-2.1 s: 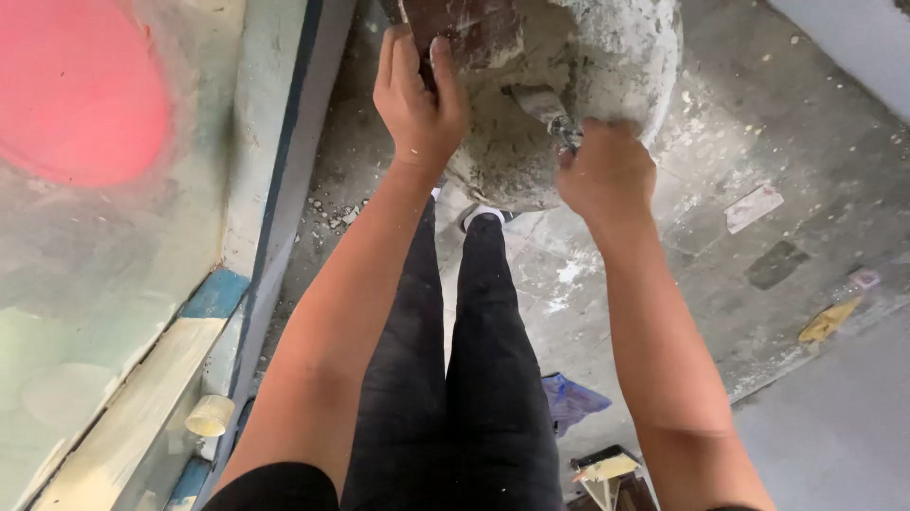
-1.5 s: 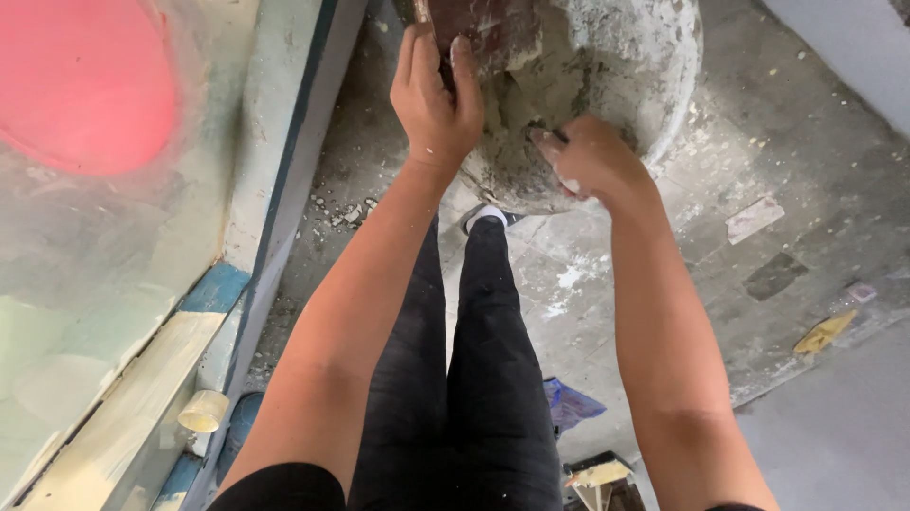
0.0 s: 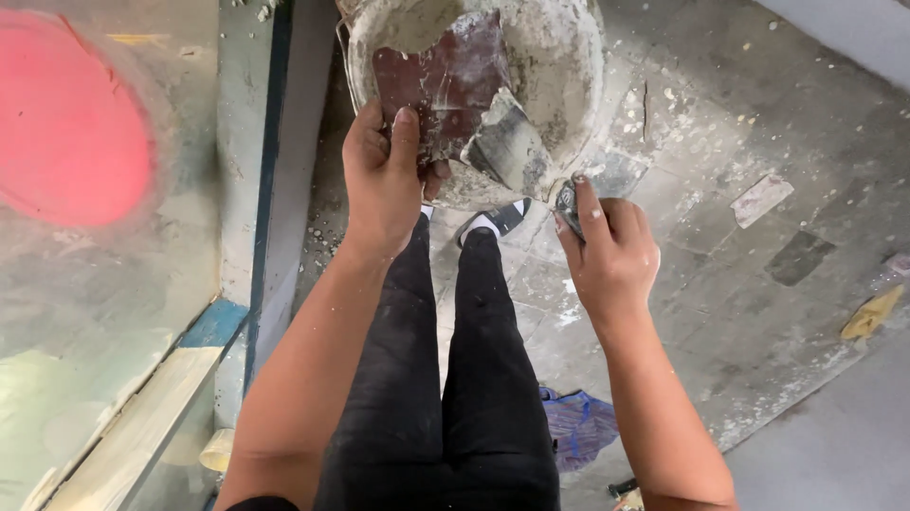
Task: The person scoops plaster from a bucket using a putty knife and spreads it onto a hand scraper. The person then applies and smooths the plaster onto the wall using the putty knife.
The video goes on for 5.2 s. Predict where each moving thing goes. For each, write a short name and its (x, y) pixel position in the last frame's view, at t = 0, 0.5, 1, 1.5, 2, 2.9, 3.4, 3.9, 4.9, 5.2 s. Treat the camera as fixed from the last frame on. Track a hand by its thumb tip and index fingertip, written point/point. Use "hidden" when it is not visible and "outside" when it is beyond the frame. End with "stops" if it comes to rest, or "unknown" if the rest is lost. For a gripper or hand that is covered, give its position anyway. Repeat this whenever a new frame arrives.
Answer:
putty knife with dark handle: (536, 176) (548, 201) (562, 235) (551, 222) (580, 230) hidden hidden hidden hidden hidden
maroon flat hand scraper: (441, 88) (440, 109) (426, 121) (467, 181) (324, 200) hidden hidden hidden hidden hidden
left hand: (408, 112)/(421, 115) (404, 132)/(418, 138) (401, 172)/(403, 153) (432, 232)/(426, 237) (321, 312)/(333, 267) unknown
right hand: (561, 211)/(582, 177) (574, 239)/(592, 208) (582, 274)/(562, 261) (576, 248)/(549, 245) (632, 291)/(568, 262) unknown

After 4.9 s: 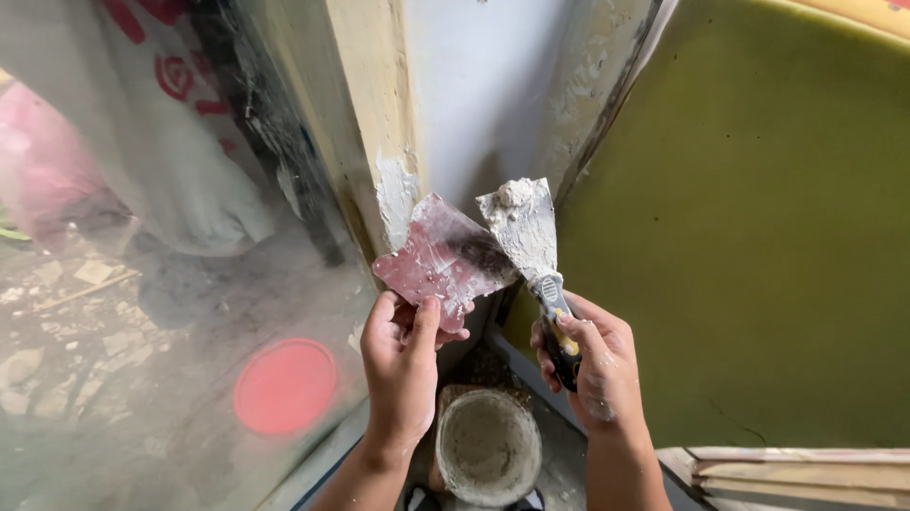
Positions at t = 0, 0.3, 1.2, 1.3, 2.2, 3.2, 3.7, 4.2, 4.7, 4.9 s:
putty knife with dark handle: (539, 270) (542, 255) (507, 78) (495, 71) (469, 110) (490, 90) (479, 68) (475, 83) (495, 124) (522, 187)
maroon flat hand scraper: (444, 261) (449, 242) (419, 222) (416, 227) (416, 251) (423, 250) (423, 254) (425, 248) (428, 240) (436, 228)
left hand: (431, 297)/(437, 286) (441, 279)/(445, 269) (415, 257)/(415, 261) (408, 263)/(410, 264) (398, 282)/(398, 269) (404, 275)/(407, 269) (402, 278)/(405, 270) (404, 274)/(408, 272) (405, 265)/(404, 249) (410, 249)/(409, 237)
right hand: (565, 317)/(540, 289) (565, 297)/(541, 270) (484, 134)/(514, 93) (473, 130)/(506, 87) (470, 148)/(483, 109) (489, 134)/(503, 89) (482, 125)/(494, 81) (475, 134)/(487, 86) (501, 160)/(510, 120) (529, 224)/(519, 189)

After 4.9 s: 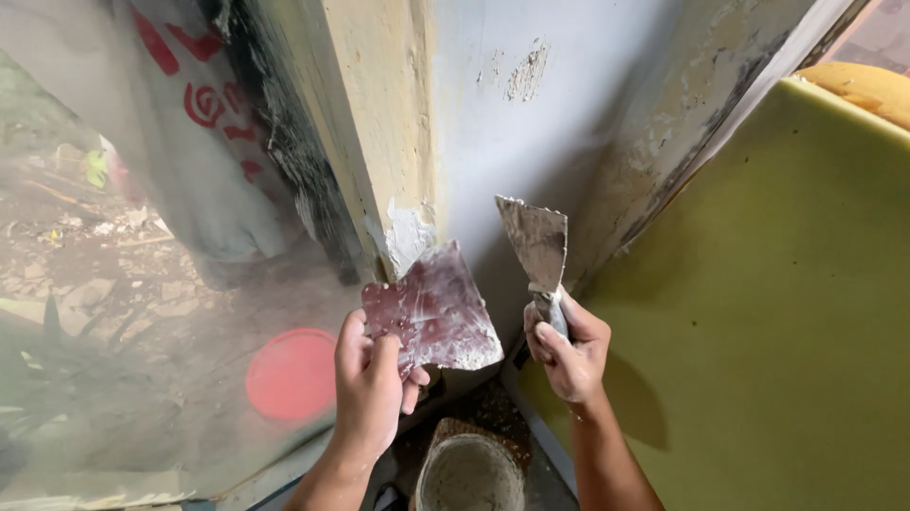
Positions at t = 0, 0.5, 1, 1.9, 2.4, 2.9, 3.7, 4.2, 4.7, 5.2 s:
putty knife with dark handle: (545, 281) (553, 353) (575, 393) (536, 398) (527, 371) (555, 193) (525, 145) (523, 154) (525, 161) (527, 164)
maroon flat hand scraper: (431, 312) (481, 334) (467, 353) (472, 317) (462, 340) (447, 279) (447, 258) (447, 251) (438, 255) (428, 268)
left hand: (394, 332)/(398, 316) (439, 338)/(436, 308) (430, 342)/(441, 328) (452, 372)/(443, 356) (446, 371)/(435, 361) (415, 305)/(413, 286) (411, 279)/(407, 258) (412, 272)/(409, 251) (405, 277)/(401, 255) (391, 289)/(388, 266)
right hand: (542, 329)/(541, 281) (580, 381)/(582, 351) (605, 419)/(604, 389) (573, 421)/(535, 425) (558, 391)/(522, 390) (536, 231)/(568, 201) (509, 189)/(534, 163) (507, 189)/(532, 160) (512, 197)/(537, 164) (512, 204)/(539, 167)

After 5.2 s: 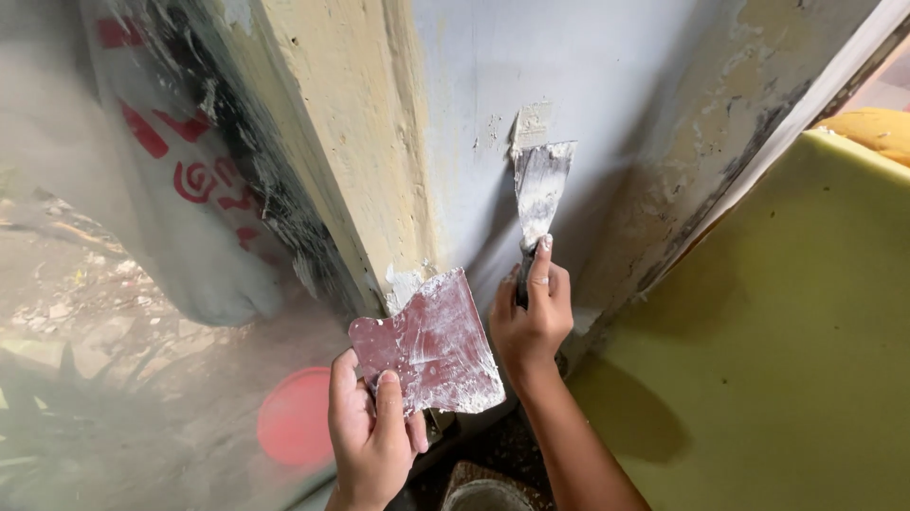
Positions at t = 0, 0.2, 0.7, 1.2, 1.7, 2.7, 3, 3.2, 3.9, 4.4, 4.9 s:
putty knife with dark handle: (536, 227) (539, 219) (543, 200) (564, 196) (558, 207) (561, 179) (564, 208) (546, 198) (582, 296) (554, 393) (584, 420)
maroon flat hand scraper: (429, 348) (429, 356) (447, 334) (482, 260) (465, 267) (450, 275) (445, 279) (445, 281) (453, 316) (464, 387) (428, 396)
left hand: (388, 376)/(384, 347) (389, 381)/(391, 358) (413, 367)/(409, 341) (448, 296)/(435, 267) (425, 299)/(412, 265) (409, 305)/(399, 271) (405, 307)/(398, 277) (404, 308)/(399, 278) (408, 338)/(406, 308) (415, 395)/(403, 343) (370, 409)/(373, 367)
right hand: (521, 267)/(550, 234) (523, 267)/(556, 236) (524, 256)/(556, 225) (531, 245)/(580, 211) (538, 251)/(569, 216) (540, 229)/(575, 200) (544, 247)/(580, 219) (527, 245)/(557, 208) (564, 354)/(597, 301) (580, 431)/(583, 399) (604, 457)/(608, 416)

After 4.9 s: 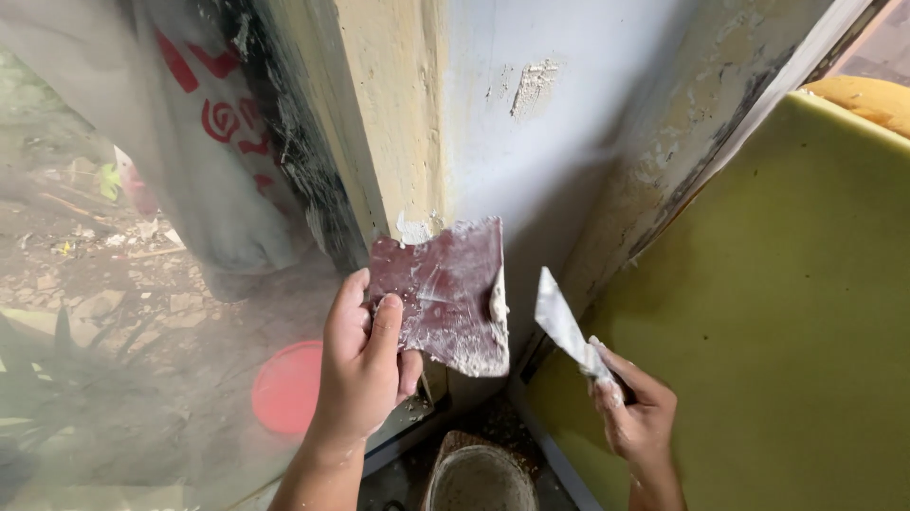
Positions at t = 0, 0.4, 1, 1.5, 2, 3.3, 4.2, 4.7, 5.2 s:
putty knife with dark handle: (579, 348) (573, 385) (529, 370) (540, 308) (567, 165) (538, 146) (539, 152) (547, 148) (553, 207)
maroon flat hand scraper: (442, 295) (441, 266) (465, 269) (481, 279) (477, 227) (457, 223) (450, 225) (450, 233) (457, 244)
left hand: (392, 300)/(393, 271) (408, 310)/(394, 290) (446, 315)/(438, 296) (461, 302)/(456, 287) (446, 252)/(443, 232) (422, 242)/(420, 224) (417, 244)/(414, 224) (416, 250)/(413, 230) (421, 256)/(420, 238)
right hand: (597, 379)/(600, 343) (600, 414)/(555, 405) (555, 392)/(526, 388) (568, 323)/(533, 330) (559, 194)/(581, 168) (525, 181)/(544, 152) (531, 187)/(551, 155) (538, 179)/(557, 149) (548, 245)/(566, 208)

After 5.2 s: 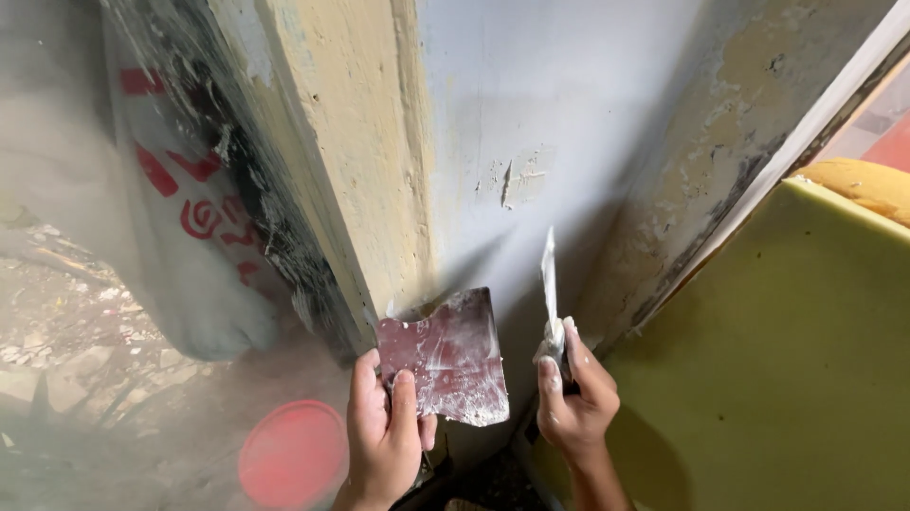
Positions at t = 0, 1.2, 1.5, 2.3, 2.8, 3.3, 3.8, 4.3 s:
putty knife with dark handle: (552, 315) outside (549, 509) (587, 323) (539, 240) (536, 234) (533, 253) (542, 261)
maroon flat hand scraper: (446, 358) (450, 401) (483, 419) (461, 381) (450, 350) (461, 325) (455, 322) (450, 323)
left hand: (407, 374)/(407, 350) (419, 455)/(408, 434) (454, 477)/(448, 462) (426, 412)/(425, 387) (415, 374)/(410, 349) (423, 347)/(418, 324) (422, 346)/(413, 318) (415, 347)/(410, 323)
right hand: (546, 357)/(565, 319) outside outside (575, 367)/(600, 335) (529, 277)/(548, 256) (535, 272)/(544, 264) (532, 283)/(545, 274) (534, 293)/(552, 270)

